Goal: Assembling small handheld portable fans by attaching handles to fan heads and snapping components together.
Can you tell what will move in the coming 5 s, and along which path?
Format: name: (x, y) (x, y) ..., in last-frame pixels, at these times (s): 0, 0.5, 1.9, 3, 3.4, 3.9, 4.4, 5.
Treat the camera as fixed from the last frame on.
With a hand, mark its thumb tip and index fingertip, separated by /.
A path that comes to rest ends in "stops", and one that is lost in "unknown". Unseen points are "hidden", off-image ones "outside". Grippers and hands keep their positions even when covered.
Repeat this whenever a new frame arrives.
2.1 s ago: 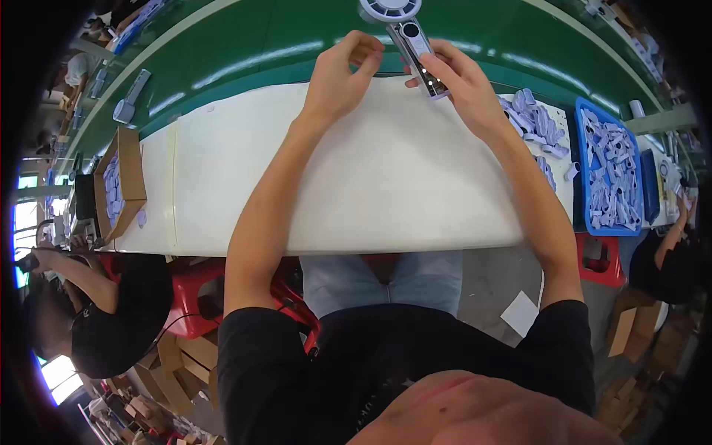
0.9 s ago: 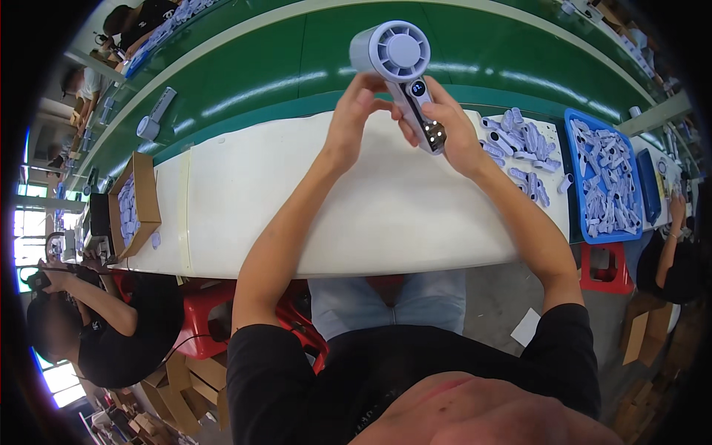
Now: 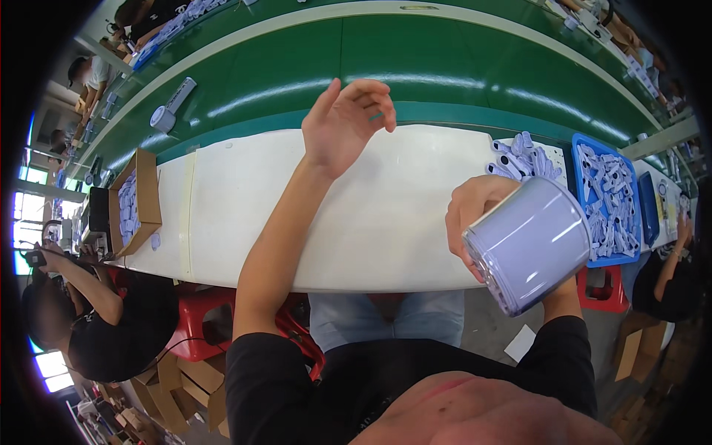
lavender handheld fan with lit display: (517, 236) (387, 141) (404, 114) (389, 264) (401, 124) (414, 106) (413, 114) (402, 125)
left hand: (332, 80)/(383, 91) (322, 74)/(371, 64) (393, 120)/(399, 77) (392, 108)/(407, 122) (363, 95)/(380, 96) (353, 86)/(344, 64) (330, 81)/(378, 80) (330, 80)/(383, 76)
right hand: (485, 192)/(432, 201) (412, 184)/(389, 144) (406, 146)/(414, 113) (438, 274)/(382, 232) (422, 159)/(399, 126) (428, 127)/(415, 114) (427, 137)/(405, 119) (419, 147)/(402, 123)

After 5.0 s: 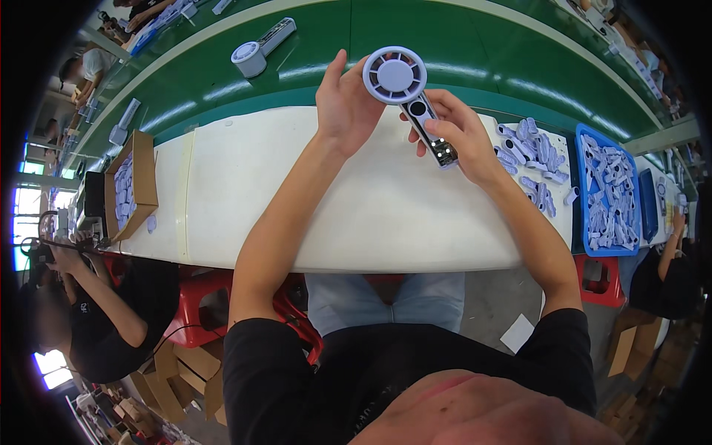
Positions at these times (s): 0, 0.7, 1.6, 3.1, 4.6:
lavender handheld fan with lit display: (411, 100) (415, 99) (399, 122) (435, 83) hidden
lavender handheld fan: (261, 48) (261, 48) (261, 48) (348, 28) (381, 103)
left hand: (338, 53)/(391, 52) (344, 51)/(397, 54) (343, 49)/(400, 50) (353, 35)/(308, 14) (363, 52)/(394, 71)
right hand: (427, 121)/(409, 99) (430, 117)/(409, 99) (417, 140)/(401, 120) (435, 95)/(426, 85) (517, 126)/(515, 113)

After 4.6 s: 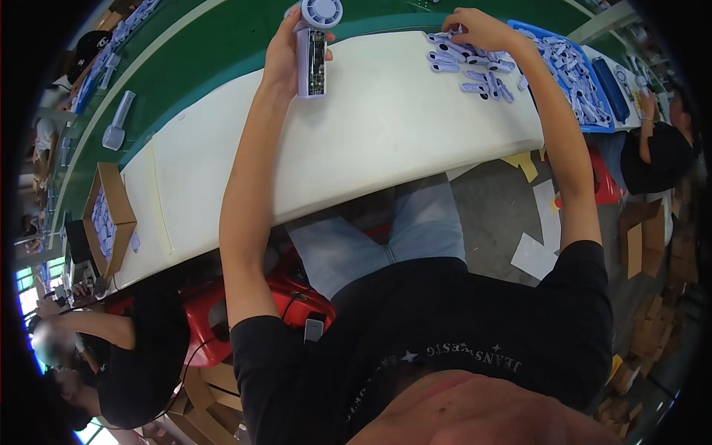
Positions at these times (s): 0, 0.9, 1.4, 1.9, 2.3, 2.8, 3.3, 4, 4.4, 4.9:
lavender handheld fan: (315, 44) (297, 46) (315, 50) (336, 52) stops
lavender handle cover with black display window: (456, 31) (367, 58) (372, 50) (353, 44) (353, 45) (355, 41) (353, 41) (352, 47) (356, 41) (352, 49)
left hand: (287, 11)/(319, 18) (263, 16)/(298, 19) (282, 16)/(319, 22) (306, 15)/(309, 21) (312, 12)/(309, 19) (319, 9)/(300, 13) (323, 11)/(303, 15) (333, 8)/(296, 7) stops
right hand: (450, 38)/(445, 29) (380, 58)/(364, 50) (376, 60)/(373, 49) (350, 55)/(359, 49) (351, 59)/(356, 48) (350, 52)/(354, 43) (350, 48)/(352, 43) (350, 53)/(351, 48) (351, 49)/(354, 44) (348, 59)/(355, 57)

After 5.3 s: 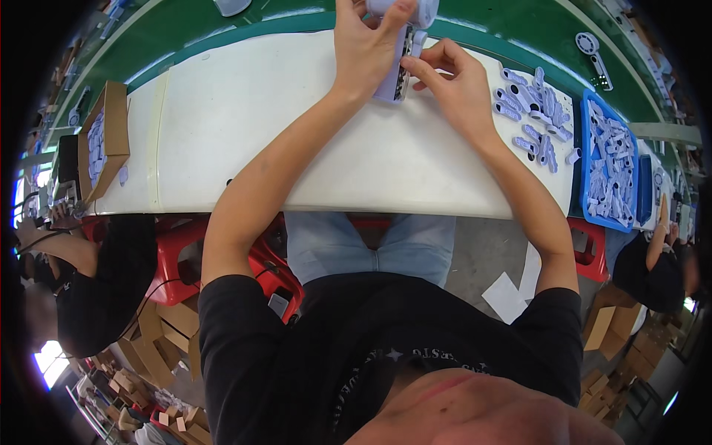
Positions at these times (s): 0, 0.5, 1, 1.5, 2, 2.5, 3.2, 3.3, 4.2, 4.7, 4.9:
lavender handheld fan: (400, 42) (410, 30) (406, 48) (412, 45) (403, 42) (422, 34) (431, 27) (436, 28) (430, 51) stops
lavender handheld fan: (233, 4) (233, 4) (233, 4) (233, 4) (233, 4) (233, 4) (233, 4) (233, 4) (233, 4) outside (203, 72)
lavender handle cover with black display window: (416, 50) (430, 49) (419, 62) (424, 60) (422, 49) (442, 41) (451, 38) (455, 40) (477, 34) (470, 38) (462, 33)
left hand: outside (419, 13)/outside (414, 73)/(418, 37) (414, 66)/(418, 28) (401, 48)/(385, 8) (417, 28)/(393, 3) (446, 32)/outside (447, 32)/outside (436, 35)/(409, 2) (287, 15)/(249, 4) (221, 78)/(184, 70)
right hand: (400, 65)/(411, 62) (422, 59)/(429, 35) (425, 69)/(430, 38) (427, 65)/(432, 35) (418, 58)/(416, 40) (439, 43)/(443, 26) (451, 34)/(450, 32) (455, 33)/(452, 33) (479, 23)/(477, 29) (472, 26)/(471, 33) (467, 23)/(462, 28)

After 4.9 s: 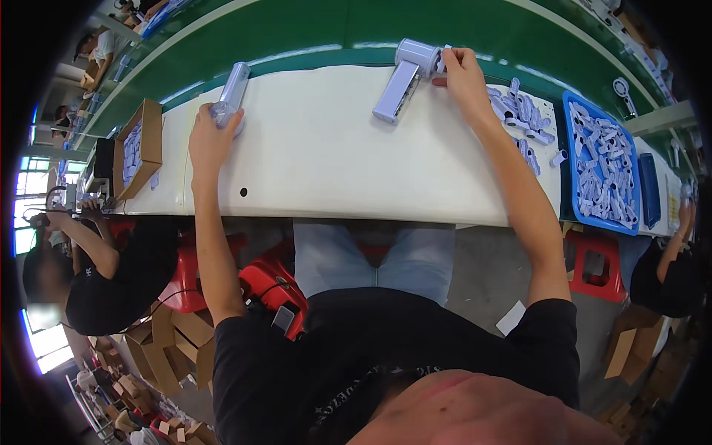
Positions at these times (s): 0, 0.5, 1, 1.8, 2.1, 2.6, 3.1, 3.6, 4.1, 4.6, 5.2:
lavender handheld fan: (405, 77) (403, 56) (402, 47) (407, 47) (409, 48) (407, 46) (404, 45) (405, 47) (401, 46) (404, 47) (395, 57)
lavender handle cover with black display window: (443, 60) (443, 50) (428, 55) (431, 56) (435, 55) (434, 54) (430, 55) (427, 58) (431, 54) (426, 58) (414, 68)
left hand: (244, 105)/(214, 96) (417, 59)/(391, 57) (410, 48)/(397, 42) (413, 50)/(403, 38) (415, 50)/(403, 37) (414, 49)/(402, 35) (414, 51)/(398, 39) (415, 52)/(398, 40) (410, 50)/(399, 40) (413, 52)/(400, 40) (421, 56)/(409, 59)
right hand: (444, 50)/(444, 56) (449, 41)/(439, 44) (431, 54)/(433, 48) (433, 55)/(436, 47) (436, 53)/(438, 45) (434, 55)/(437, 44) (428, 58)/(433, 47) (427, 61)/(432, 51) (431, 56)/(435, 46) (427, 60)/(432, 52) (411, 72)/(415, 65)

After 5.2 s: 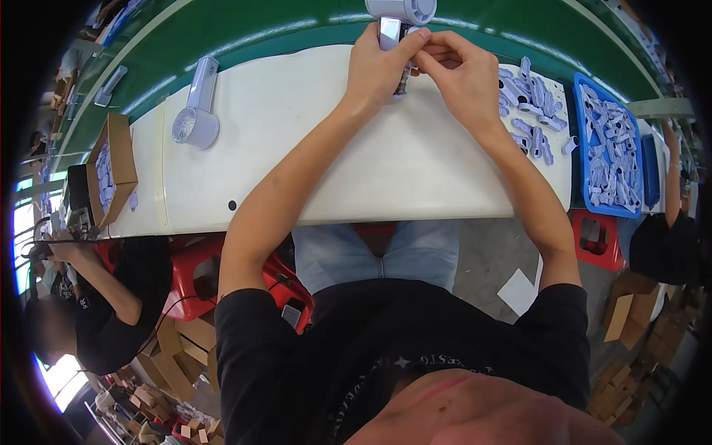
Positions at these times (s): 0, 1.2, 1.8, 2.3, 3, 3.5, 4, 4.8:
lavender handheld fan: (397, 36) (403, 33) (383, 50) (395, 56) (399, 54) (446, 1) (473, 14) (473, 14)
lavender handheld fan: (199, 106) (199, 106) (199, 106) (199, 106) (199, 106) (203, 100) (173, 91) (364, 23)
lavender handle cover with black display window: (416, 47) (409, 47) (400, 65) (406, 66) (408, 63) (458, 7) (484, 21) (484, 21)
lavender handle cover with black display window: hidden hidden hidden hidden hidden (494, 96) (486, 90) (428, 36)
left hand: (425, 33)/(408, 35) (415, 26)/(419, 31) (402, 45)/(387, 2) (399, 67)/(396, 34) (397, 61)/(392, 36) (224, 106)/(173, 91) (137, 93)/(158, 62) (366, 5)/(375, 1)
right hand: (414, 52)/(416, 42) (399, 55)/(413, 31) (407, 71)/(405, 40) (414, 65)/(408, 34) (408, 62)/(405, 33) (466, 13)/(473, 2) (498, 102)/(496, 89) (434, 51)/(434, 37)

